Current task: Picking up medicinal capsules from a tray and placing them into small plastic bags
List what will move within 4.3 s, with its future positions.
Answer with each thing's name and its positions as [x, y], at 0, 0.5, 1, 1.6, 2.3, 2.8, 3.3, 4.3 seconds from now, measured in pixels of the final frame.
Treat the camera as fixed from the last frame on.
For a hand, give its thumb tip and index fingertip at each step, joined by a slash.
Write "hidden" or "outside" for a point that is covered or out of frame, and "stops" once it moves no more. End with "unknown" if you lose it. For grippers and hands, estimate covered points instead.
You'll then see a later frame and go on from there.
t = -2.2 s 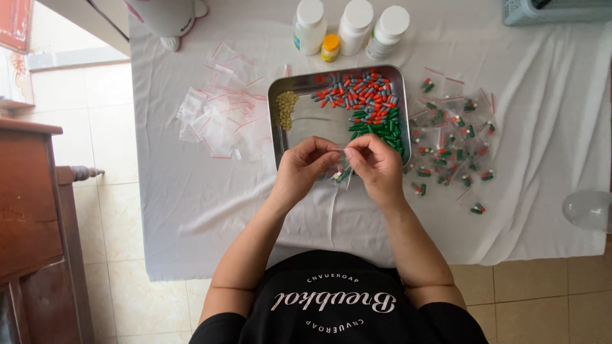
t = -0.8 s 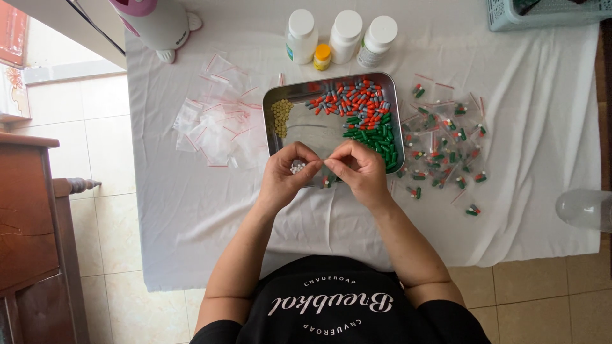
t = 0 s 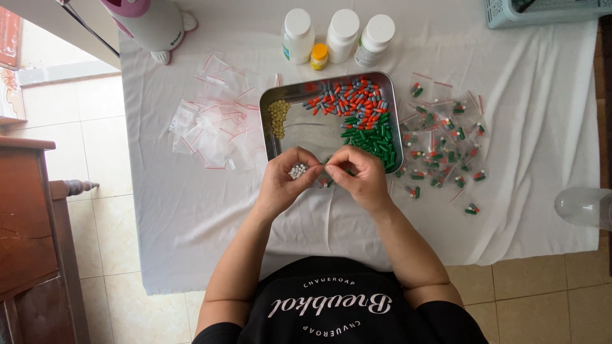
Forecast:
small zip bag of pills: [325, 178] [427, 144] [439, 149] stops
small clear zip bag with red seal: hidden hidden [211, 156] [293, 173] [223, 158] [175, 178] [296, 167] [316, 153]
left hand: [322, 170]/[318, 168] [215, 143]/[203, 131] [204, 147]/[200, 140] [287, 159]/[281, 159] [220, 159]/[215, 150] [168, 168]/[163, 173] [296, 171]/[292, 168] [315, 171]/[316, 164]
right hand: [326, 168]/[329, 167] [446, 134]/[445, 129] [453, 134]/[458, 123] [306, 180]/[308, 151] [327, 158]/[325, 154] [251, 147]/[244, 119] [303, 173]/[300, 163] [324, 174]/[325, 169]

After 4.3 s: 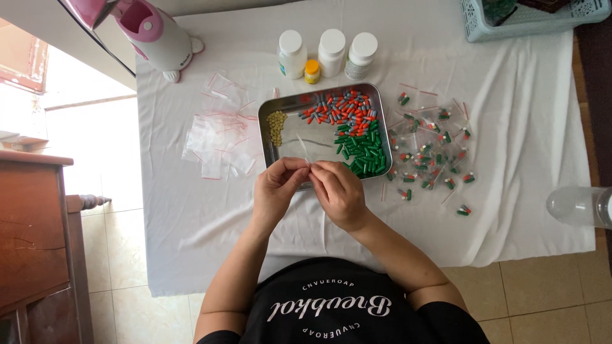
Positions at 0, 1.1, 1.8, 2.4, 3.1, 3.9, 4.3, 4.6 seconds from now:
small clear zip bag with red seal: [304, 153] [297, 145] [302, 144] [301, 158] [299, 166] [312, 171] stops
left hand: [305, 171]/[306, 164] [303, 162]/[302, 158] [304, 165]/[302, 156] [301, 166]/[301, 162] [301, 171]/[299, 170] [309, 176]/[314, 160] [314, 179]/[314, 170] [315, 182]/[314, 175]
right hand: [310, 171]/[310, 165] [306, 163]/[305, 158] [307, 157]/[306, 157] [305, 161]/[304, 159] [305, 159]/[300, 156] [308, 171]/[314, 172] [314, 176]/[316, 178] [311, 179]/[323, 179]

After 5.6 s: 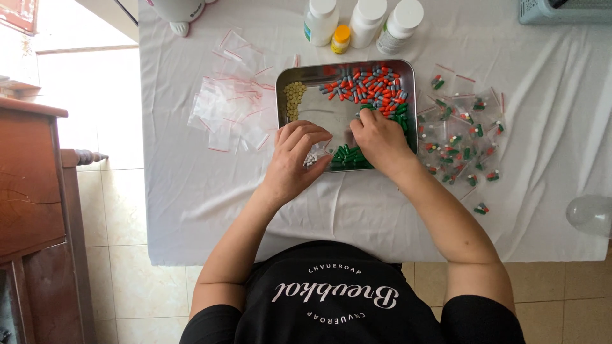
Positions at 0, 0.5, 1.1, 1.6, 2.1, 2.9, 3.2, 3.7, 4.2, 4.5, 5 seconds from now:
small clear zip bag with red seal: [319, 151] [325, 149] [311, 147] [301, 146] [306, 142] [278, 136] [282, 138] [290, 142] [269, 137] [269, 140] [273, 145]
green capsule: hidden [341, 142] [317, 141] [303, 141] [302, 140] [278, 132] [281, 135] [285, 138] [266, 139] [266, 142] [268, 145]
orange and gray capsule: hidden hidden hidden hidden [316, 137] [281, 138] [282, 140] hidden hidden hidden [268, 150]
left hand: [331, 155]/[331, 137] [340, 153]/[337, 134] [325, 151]/[317, 133] [317, 150]/[309, 131] [317, 148]/[311, 128] [290, 142]/[275, 122] [294, 143]/[282, 124] [302, 144]/[292, 124] [280, 141]/[264, 123] [280, 147]/[264, 129] [284, 148]/[270, 131]
right hand: [367, 127]/[362, 132] [345, 142]/[344, 137] [361, 104]/[358, 100] [341, 100]/[348, 93] [320, 138]/[318, 134] [300, 107]/[304, 101] [300, 105]/[306, 101] [302, 130]/[301, 128] [313, 154]/[311, 149] [304, 152]/[303, 149] [300, 144]/[301, 143]

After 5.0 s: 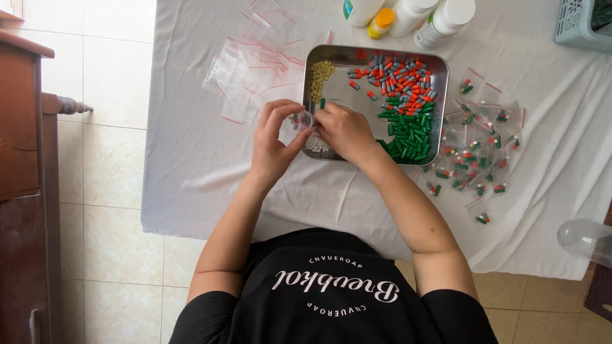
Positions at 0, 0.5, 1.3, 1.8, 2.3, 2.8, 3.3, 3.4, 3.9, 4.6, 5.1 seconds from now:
small clear zip bag with red seal: [301, 121] [314, 132] [340, 144] [348, 152] [347, 157] [353, 161] [357, 166] [359, 166] [369, 167] [485, 147] hidden
green capsule: [295, 120] [312, 132] [337, 150] [342, 157] [346, 165] [351, 172] [355, 176] [357, 178] [370, 181] hidden hidden
orange and gray capsule: [295, 126] [314, 135] [343, 148] [347, 154] [350, 157] [354, 160] [358, 165] [359, 166] [371, 167] hidden hidden
small white tablet: hidden [325, 124] [342, 144] [351, 156] hidden hidden hidden hidden hidden hidden hidden
empty clear zip bag: hidden hidden hidden hidden hidden hidden hidden hidden hidden [245, 84] [265, 111]
left hand: [312, 127]/[301, 106] [326, 136]/[318, 114] [340, 135]/[341, 129] [350, 143]/[348, 140] [346, 141]/[345, 140] [348, 144]/[347, 143] [354, 150]/[348, 147] [355, 151]/[348, 147] [356, 151]/[354, 149] [253, 91]/[251, 81] [263, 99]/[259, 100]
right hand: [320, 126]/[322, 125] [327, 125]/[328, 118] [349, 136]/[351, 128] [354, 140]/[358, 120] [359, 140]/[351, 141] [356, 142]/[352, 148] [362, 147]/[361, 152] [364, 149]/[363, 154] [376, 149]/[373, 151] [501, 140]/[515, 135] [451, 142]/[450, 134]

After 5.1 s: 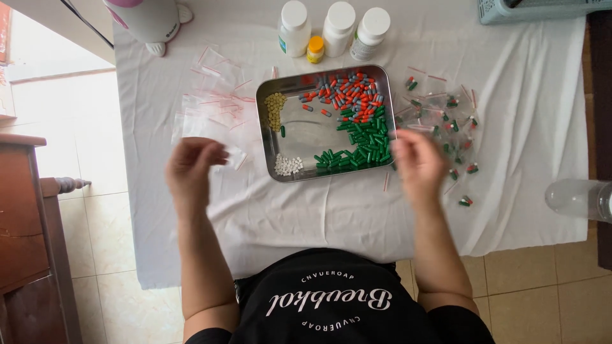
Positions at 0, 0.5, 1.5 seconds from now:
empty clear zip bag: [222, 153] [310, 149] [315, 165]
empty clear zip bag: [232, 158] [226, 171] [226, 171]
left hand: [218, 143]/[214, 145] [301, 160]/[301, 153] [316, 170]/[316, 166]
right hand: [396, 140]/[394, 134] [319, 155]/[319, 133] [322, 169]/[319, 160]

